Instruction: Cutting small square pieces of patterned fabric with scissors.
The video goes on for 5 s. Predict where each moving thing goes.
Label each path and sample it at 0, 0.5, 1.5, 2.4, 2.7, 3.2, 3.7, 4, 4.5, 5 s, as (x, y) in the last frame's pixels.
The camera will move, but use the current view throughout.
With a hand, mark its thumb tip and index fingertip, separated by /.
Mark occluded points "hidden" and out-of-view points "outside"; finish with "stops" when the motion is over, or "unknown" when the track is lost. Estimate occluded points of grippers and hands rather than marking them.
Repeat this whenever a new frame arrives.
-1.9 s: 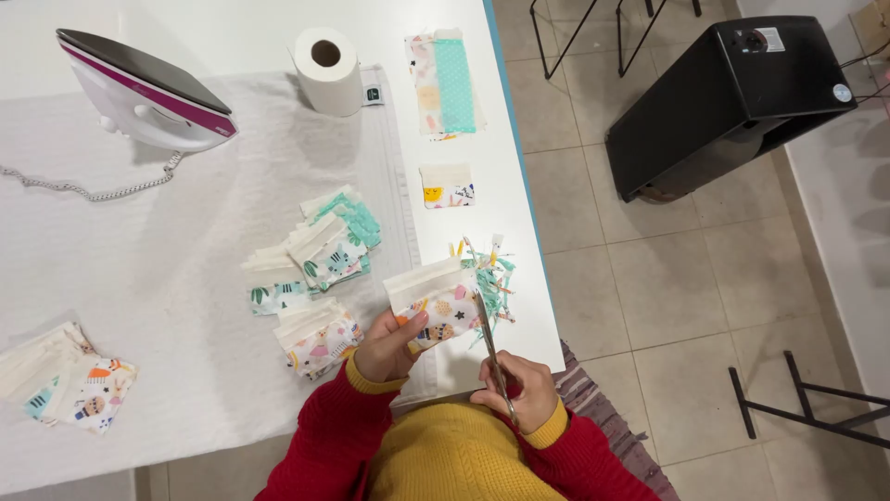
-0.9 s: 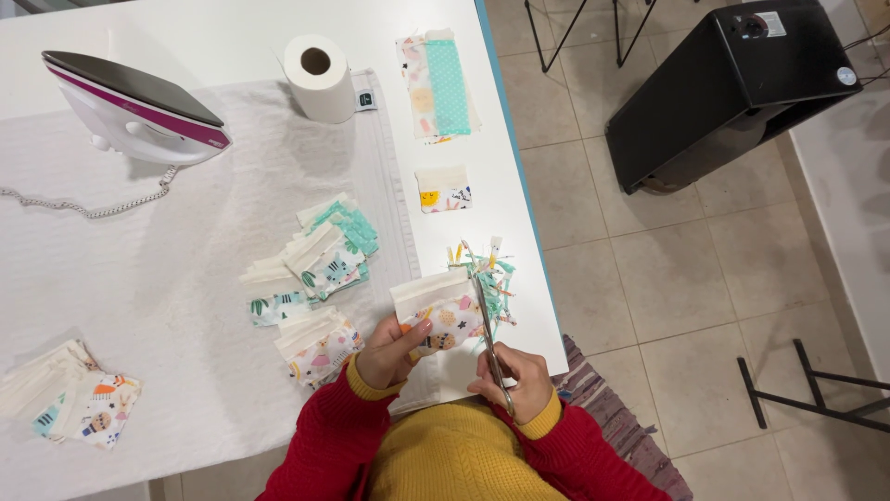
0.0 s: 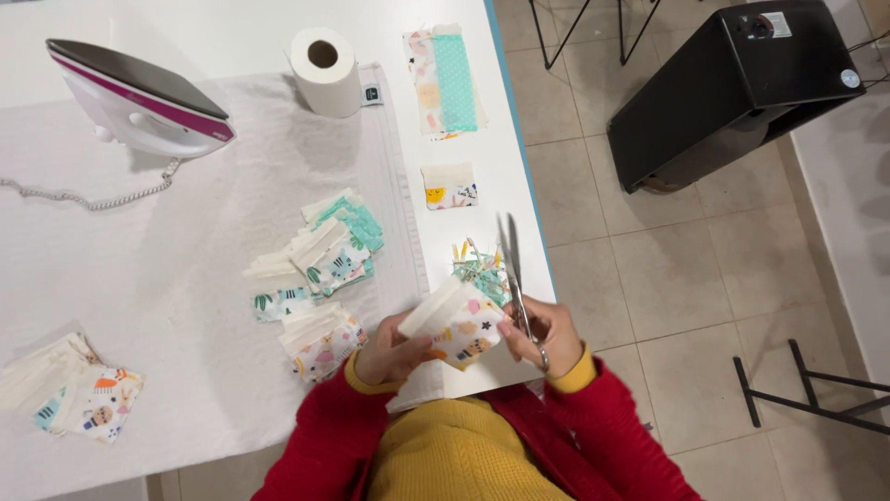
metal scissors: (517, 295) (495, 362) (490, 356) (492, 338) (493, 341) (497, 326) (517, 320) (541, 311) (535, 313) (467, 299)
pink patterned fabric square with star: (456, 323) (434, 287) (439, 290) (449, 298) (452, 301) (454, 295) (323, 264) stops
patterned fabric square with orange patch: (99, 402) (99, 402) (99, 402) (99, 402) (99, 402) (99, 402) (99, 402) (99, 402) (118, 392) (315, 385)
left hand: (425, 336)/(447, 317) (422, 307)/(435, 286) (424, 310)/(436, 282) (429, 314)/(442, 293) (431, 316)/(447, 296) (442, 309)/(449, 290) (337, 271)/(319, 246) (192, 348)/(186, 341) (150, 374)/(127, 374) (368, 342)/(370, 326)
right hand: (503, 322)/(505, 323) (480, 406)/(479, 385) (467, 390)/(484, 386) (465, 372)/(481, 369) (468, 375)/(481, 372) (478, 350)/(487, 356) (507, 337)/(504, 351) (526, 326)/(533, 339) (518, 326)/(526, 337) (433, 351)/(448, 333)

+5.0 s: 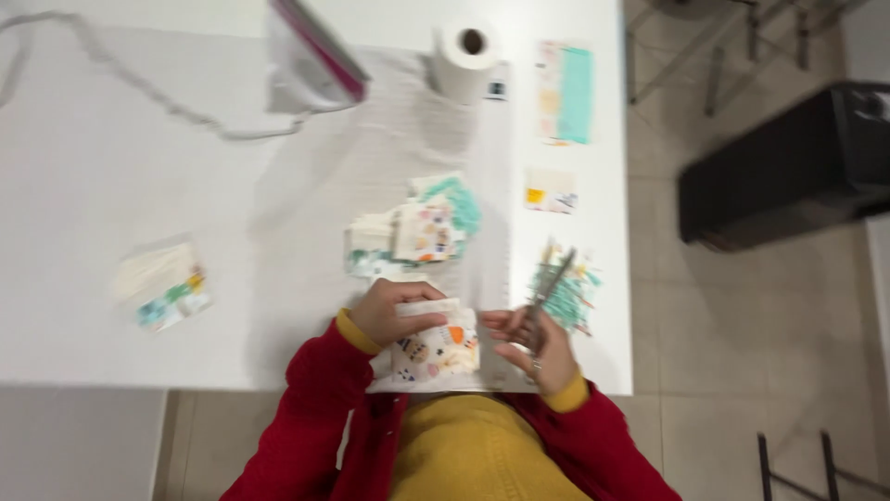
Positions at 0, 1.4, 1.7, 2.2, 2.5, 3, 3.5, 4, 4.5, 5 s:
metal scissors: (540, 303) (538, 362) (539, 362) (537, 370) (534, 366) (541, 349) (548, 352) (587, 309) (552, 365) (540, 374)
patterned fabric square with orange patch: (435, 342) (506, 292) (503, 292) (498, 293) (486, 293) (499, 308) (508, 312) (521, 318) (499, 308) (493, 302)
left hand: (441, 321)/(443, 307) (492, 320)/(499, 290) (483, 288)/(496, 282) (485, 316)/(488, 285) (475, 296)/(484, 291) (491, 313)/(501, 311) (501, 312)/(512, 308) (498, 323)/(518, 303) (498, 301)/(516, 292) (494, 294)/(508, 279)
right hand: (497, 345)/(513, 331) (510, 392)/(532, 387) (512, 392)/(530, 395) (515, 413)/(526, 397) (513, 407)/(522, 389) (510, 378)/(527, 372) (518, 377)/(536, 384) (559, 329)/(553, 332) (534, 401)/(536, 383) (513, 410)/(527, 390)

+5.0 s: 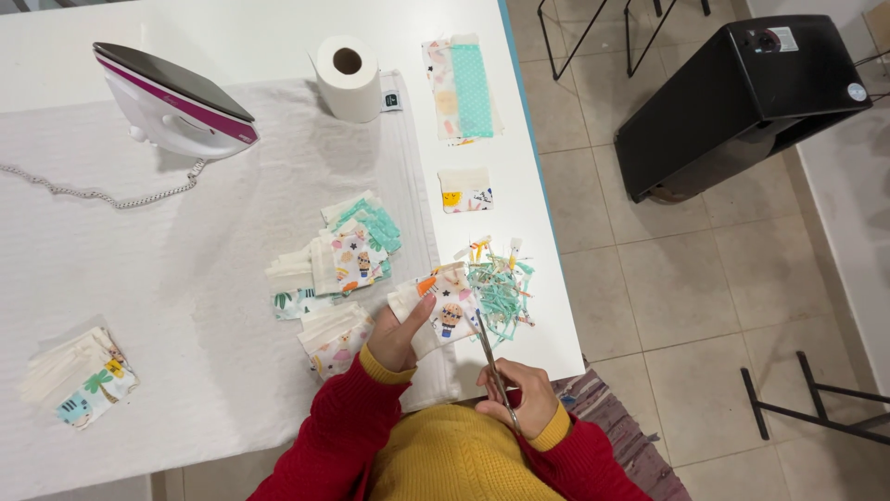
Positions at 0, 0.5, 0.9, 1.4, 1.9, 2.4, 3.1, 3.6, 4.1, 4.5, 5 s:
metal scissors: (494, 369) (494, 367) (495, 359) (494, 354) (494, 352) (499, 346) (550, 328) (562, 310) (484, 303) (508, 285) (511, 294)
patterned fabric square with orange patch: (437, 306) (437, 308) (439, 306) (446, 315) (448, 318) (463, 326) (353, 273) (340, 266) stops
fabric square with palm tree print: (92, 385) (92, 385) (92, 385) (92, 385) (92, 385) (92, 385) (92, 385) (98, 373) (238, 320) (414, 345) (436, 317)
left hand: (428, 301)/(442, 282) (430, 300)/(447, 287) (433, 301)/(449, 287) (437, 308)/(454, 293) (440, 310)/(455, 298) (454, 319)/(471, 311) (347, 265)/(336, 247) (126, 359)/(113, 351) (289, 337)/(279, 323) (412, 342)/(428, 317) (413, 345)/(413, 308)
right hand: (472, 411)/(485, 386) (474, 405)/(487, 383) (479, 399)/(497, 394) (474, 396)/(490, 381) (477, 389)/(492, 388) (476, 379)/(495, 378) (559, 323)/(533, 345) (561, 314)/(544, 330) (455, 345)/(458, 324) (456, 323)/(481, 316) (473, 316)/(491, 312)

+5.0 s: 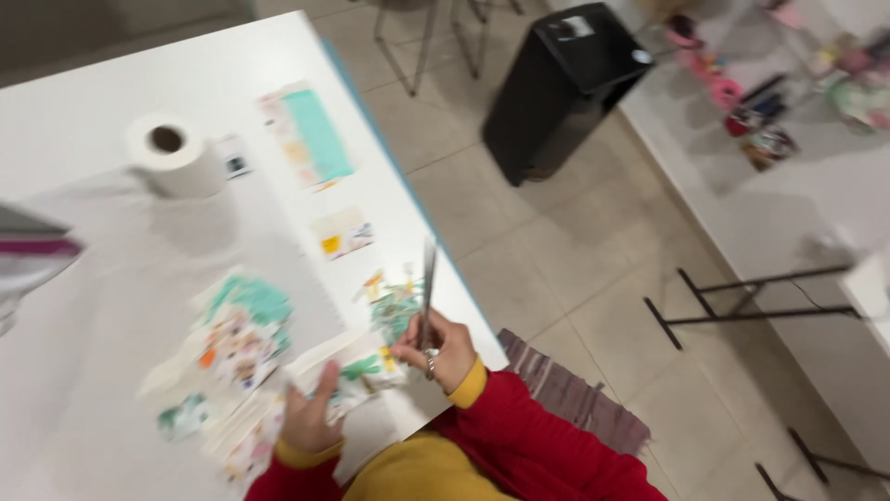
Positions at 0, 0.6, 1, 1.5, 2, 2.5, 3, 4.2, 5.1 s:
metal scissors: (424, 317) (430, 389) (429, 384) (427, 378) (424, 376) (418, 365) (404, 369) (375, 338) (412, 384)
fabric square with palm tree print: (345, 373) (348, 344) (335, 348) (331, 349) (336, 352) (347, 357) (353, 358) (365, 400) (315, 362)
left hand: (347, 399)/(335, 363) (353, 361)/(339, 330) (335, 338)/(353, 325) (333, 339)/(349, 329) (337, 343)/(352, 327) (347, 349)/(366, 339) (346, 377)/(339, 345) (346, 403)/(359, 381) (321, 351)/(344, 335)
right hand: (394, 352)/(411, 342) (427, 445)/(425, 413) (424, 439)/(425, 406) (417, 420)/(433, 405) (419, 423)/(428, 406) (405, 406)/(422, 396) (389, 412)/(408, 399) (374, 369)/(371, 348) (403, 437)/(405, 404)

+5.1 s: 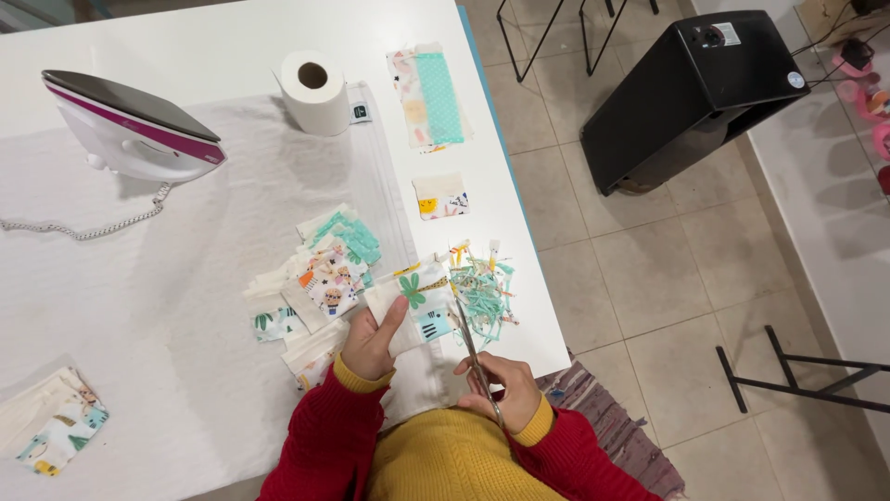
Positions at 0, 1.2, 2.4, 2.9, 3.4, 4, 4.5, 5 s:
metal scissors: (473, 358) (478, 357) (486, 348) (479, 334) (490, 324) (485, 322) (471, 326) (423, 318)
fabric square with palm tree print: (413, 306) (429, 321) (445, 328) (331, 302) (304, 322) (310, 312) stops
left hand: (399, 304)/(421, 295) (415, 315)/(437, 311) (433, 321)/(451, 324) (323, 301)/(331, 295) (292, 313)/(283, 299) (213, 347)/(201, 330) unknown
right hand: (455, 404)/(462, 375) (458, 399)/(471, 380) (462, 377)/(479, 378) (472, 355)/(462, 335) (479, 328)/(479, 310) (469, 334)/(468, 319) (454, 341)/(454, 330) (397, 339)/(407, 334)

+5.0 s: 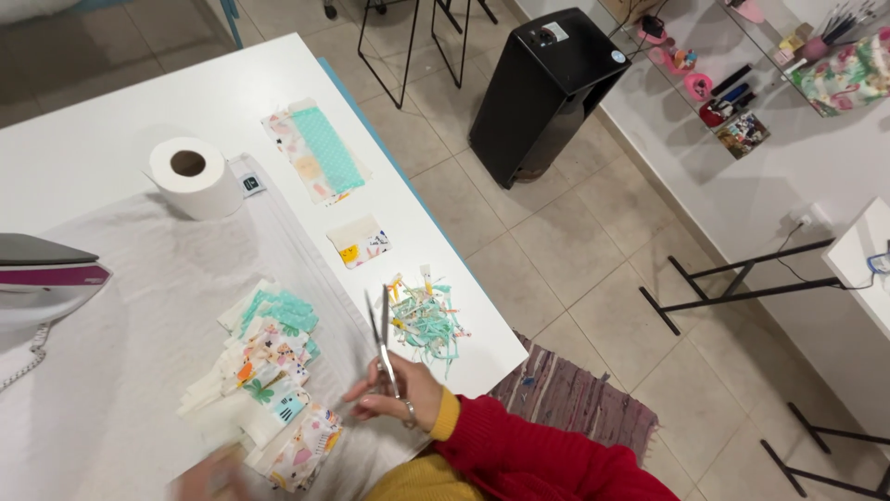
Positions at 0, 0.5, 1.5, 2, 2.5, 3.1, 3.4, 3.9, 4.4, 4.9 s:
metal scissors: (385, 359) (418, 329) (415, 371) (431, 352) (463, 389) (453, 379) (455, 379) (447, 369) (447, 366) (453, 354)
fabric square with small green trees: hidden (372, 388) (315, 435) (377, 415) (372, 378) (368, 371) (372, 369) (385, 369) stops
right hand: (367, 392)/(375, 382) (391, 372)/(411, 356) (409, 411)/(416, 391) (408, 400)/(426, 376) (473, 441)/(464, 409) (458, 426)/(464, 404) (460, 423)/(472, 409) (451, 418)/(457, 394) (452, 410)/(467, 400) (454, 398)/(459, 390)

